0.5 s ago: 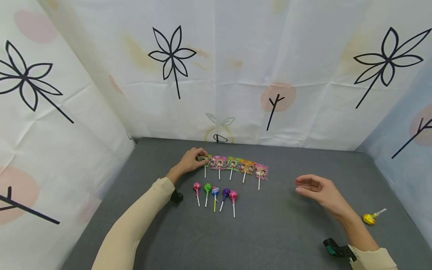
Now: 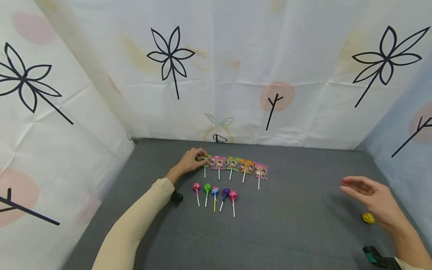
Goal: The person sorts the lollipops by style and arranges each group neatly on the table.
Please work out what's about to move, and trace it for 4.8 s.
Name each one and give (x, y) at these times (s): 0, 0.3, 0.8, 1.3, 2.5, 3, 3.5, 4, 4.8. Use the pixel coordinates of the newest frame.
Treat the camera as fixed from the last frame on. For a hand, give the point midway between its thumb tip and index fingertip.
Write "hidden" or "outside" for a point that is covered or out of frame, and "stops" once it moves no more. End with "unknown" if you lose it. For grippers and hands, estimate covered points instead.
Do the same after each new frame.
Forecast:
yellow round lollipop: (369, 218) (369, 218) (369, 218) (369, 217) (358, 205) (338, 203) (324, 197) (315, 197) (287, 199)
right hand: (342, 186) (365, 186) (378, 195) (368, 213) (355, 206) (337, 204) (323, 198) (315, 197) (284, 200)

